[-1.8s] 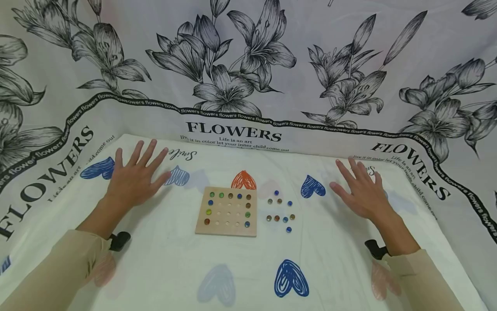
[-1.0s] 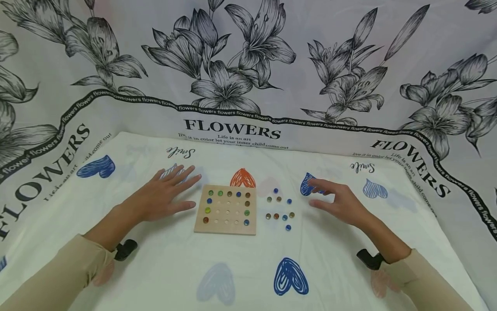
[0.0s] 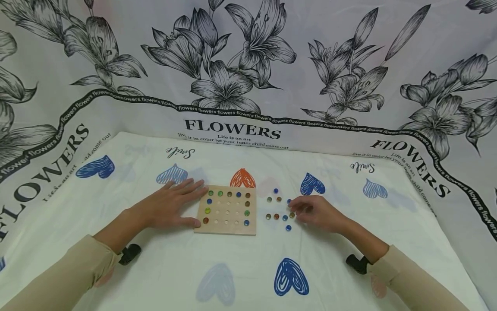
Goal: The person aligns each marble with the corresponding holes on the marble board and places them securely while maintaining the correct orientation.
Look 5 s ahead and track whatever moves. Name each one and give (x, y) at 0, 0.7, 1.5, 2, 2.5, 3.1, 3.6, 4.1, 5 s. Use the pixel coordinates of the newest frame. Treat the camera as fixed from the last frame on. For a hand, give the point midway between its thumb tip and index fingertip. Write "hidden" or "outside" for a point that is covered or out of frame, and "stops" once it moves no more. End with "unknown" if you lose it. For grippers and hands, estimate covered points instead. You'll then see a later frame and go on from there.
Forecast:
amber glass marble: (292, 215) (291, 214) (263, 213) (245, 215) (237, 220) stops
right hand: (287, 214) (284, 214) (256, 213) (239, 216) (229, 221) (229, 221) (259, 210) (277, 214) (274, 213)

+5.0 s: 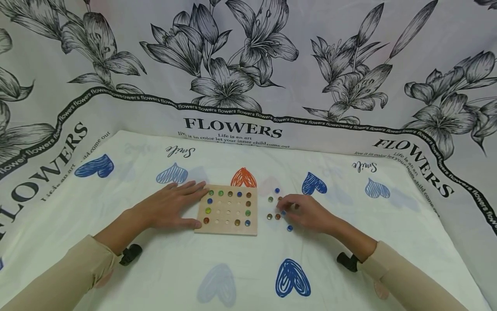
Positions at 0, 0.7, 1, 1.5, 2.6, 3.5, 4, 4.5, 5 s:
light blue glass marble: (283, 213) (254, 206) (243, 208) (238, 212) stops
blue glass marble: (290, 228) (290, 228) (290, 228) (290, 228) (290, 228) (290, 228) (290, 228) (283, 220) (268, 211)
right hand: (275, 214) (246, 207) (234, 210) (229, 213) (262, 206) (281, 226) (280, 228) (274, 221) (260, 212)

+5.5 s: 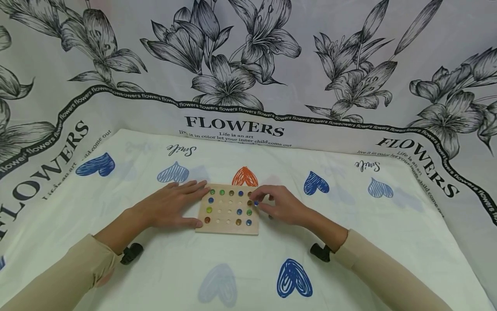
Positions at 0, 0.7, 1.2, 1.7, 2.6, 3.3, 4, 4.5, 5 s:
blue glass marble: (256, 203) (241, 200) stops
blue glass marble: (293, 200) (293, 200) (293, 200) (293, 200) (293, 200) (292, 200) (279, 196) (258, 201) (240, 210)
right hand: (248, 204) (233, 203) (232, 203) (244, 193) (285, 195) (285, 200) (272, 196) (250, 202) (231, 211)

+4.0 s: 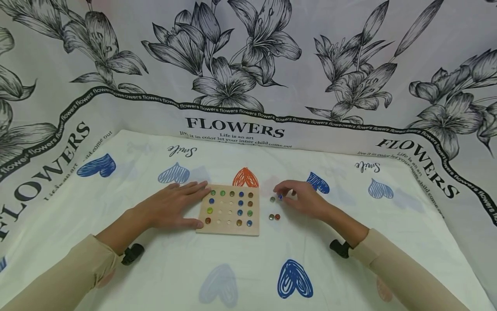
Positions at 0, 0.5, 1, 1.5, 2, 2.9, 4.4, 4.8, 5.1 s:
blue glass marble: (280, 197) (258, 202) (240, 210) (229, 218) (229, 221) stops
amber glass marble: hidden hidden hidden hidden hidden hidden (277, 195) (263, 194) (252, 198)
right hand: (273, 197) (251, 202) (232, 212) (219, 219) (220, 222) (264, 190) (270, 196) (256, 195) (244, 200)

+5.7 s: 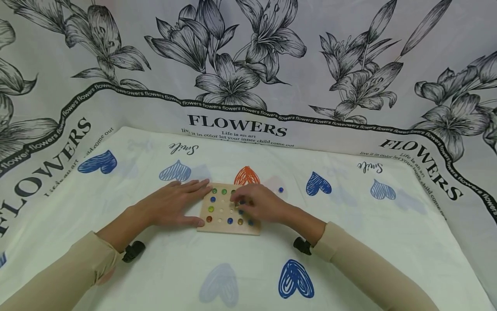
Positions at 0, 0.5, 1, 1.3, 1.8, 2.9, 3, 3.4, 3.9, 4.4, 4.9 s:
dark blue glass marble: (281, 190) (281, 190) (281, 190) hidden hidden (279, 188) (278, 188) (266, 187) (245, 193) (235, 196) (233, 201)
right hand: (228, 206) (222, 209) (225, 208) (243, 190) (267, 184) (273, 189) (271, 188) (258, 188) (238, 194) (227, 197) (225, 199)

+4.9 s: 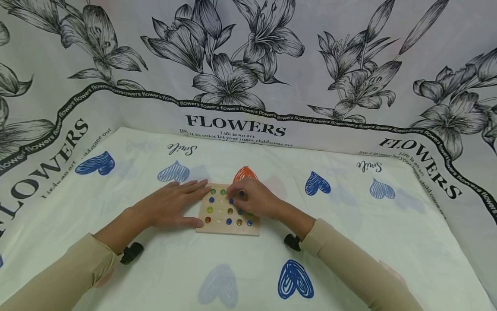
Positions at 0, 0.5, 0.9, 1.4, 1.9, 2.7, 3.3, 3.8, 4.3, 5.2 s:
greenish clear glass marble: (273, 199) (273, 199) (273, 199) (273, 199) (273, 198) (259, 197) (239, 206) (223, 216) (219, 219) (218, 221)
right hand: (223, 200) (247, 186) (262, 189) (268, 198) (266, 198) (252, 197) (230, 208) (214, 214) (210, 218) (226, 207)

